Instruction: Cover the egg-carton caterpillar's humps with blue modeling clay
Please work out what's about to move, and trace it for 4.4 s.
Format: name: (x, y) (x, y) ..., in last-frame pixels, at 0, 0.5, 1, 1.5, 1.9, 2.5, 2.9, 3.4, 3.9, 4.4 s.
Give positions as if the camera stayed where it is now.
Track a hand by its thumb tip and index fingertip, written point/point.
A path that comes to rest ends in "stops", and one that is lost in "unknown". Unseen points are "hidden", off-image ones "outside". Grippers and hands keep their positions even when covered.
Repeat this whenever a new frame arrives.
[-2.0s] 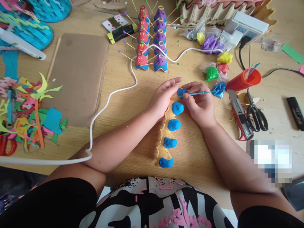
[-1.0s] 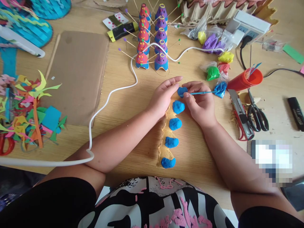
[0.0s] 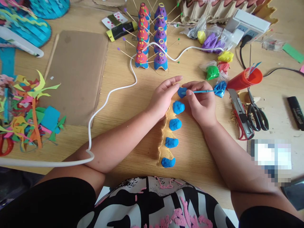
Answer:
right hand: (186, 93)/(189, 93) (185, 94)/(188, 93) (186, 93)/(188, 93) (186, 94)/(189, 93) (186, 94)/(188, 93) (184, 95)/(187, 94) (185, 94)/(188, 93) (185, 94)/(187, 94) (187, 93)/(188, 93) (192, 90)/(191, 92)

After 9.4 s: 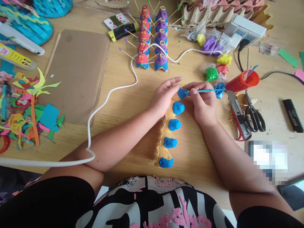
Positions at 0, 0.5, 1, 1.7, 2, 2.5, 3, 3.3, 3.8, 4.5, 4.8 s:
left hand: (178, 84)/(182, 78) (179, 84)/(182, 78) (179, 83)/(182, 78) (180, 84)/(182, 78) (180, 84)/(182, 78) (181, 85)/(183, 78) (184, 85)/(183, 80) stops

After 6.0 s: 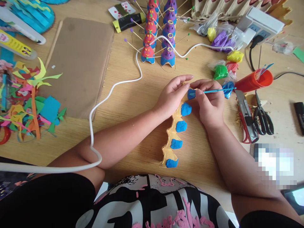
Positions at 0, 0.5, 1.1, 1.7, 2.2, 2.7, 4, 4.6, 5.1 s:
yellow egg-carton strip with blue clay humps: (177, 126) (177, 126) (177, 126) (177, 126) (177, 126) (177, 126) (177, 124) (175, 122) (172, 122)
left hand: (190, 82)/(192, 77) (189, 82)/(192, 77) (189, 82)/(192, 77) (189, 82)/(192, 77) (189, 82)/(192, 77) (189, 82)/(192, 77) (185, 79)/(188, 73) (179, 79)/(186, 72) (183, 72)/(187, 71)

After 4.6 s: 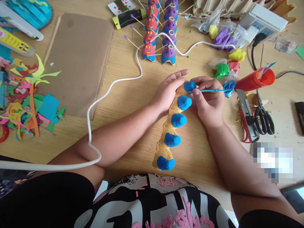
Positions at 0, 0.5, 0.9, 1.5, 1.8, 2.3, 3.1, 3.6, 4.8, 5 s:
yellow egg-carton strip with blue clay humps: (175, 122) (172, 121) (172, 121) (171, 121) (169, 120) (169, 120) (169, 120) (174, 124) (178, 128) (177, 129)
thin blue sculpting tool: (210, 91) (210, 90) (210, 90) (211, 89) (211, 90) (211, 89) (211, 89) (212, 89) (217, 86) (217, 86)
left hand: (180, 78)/(187, 71) (184, 71)/(188, 69) (185, 71)/(188, 69) (186, 71)/(187, 69) (185, 70)/(186, 71) (186, 66)/(186, 67) (186, 68)/(187, 71) (186, 73)/(188, 72) (195, 84)/(196, 77) (195, 85)/(196, 77)
right hand: (193, 92)/(197, 91) (194, 92)/(197, 91) (195, 91)/(197, 91) (195, 91)/(197, 92) (194, 92)/(196, 93) (194, 91)/(195, 91) (195, 92)/(196, 92) (195, 91)/(198, 92) (202, 87)/(202, 92) (203, 86)/(202, 92)

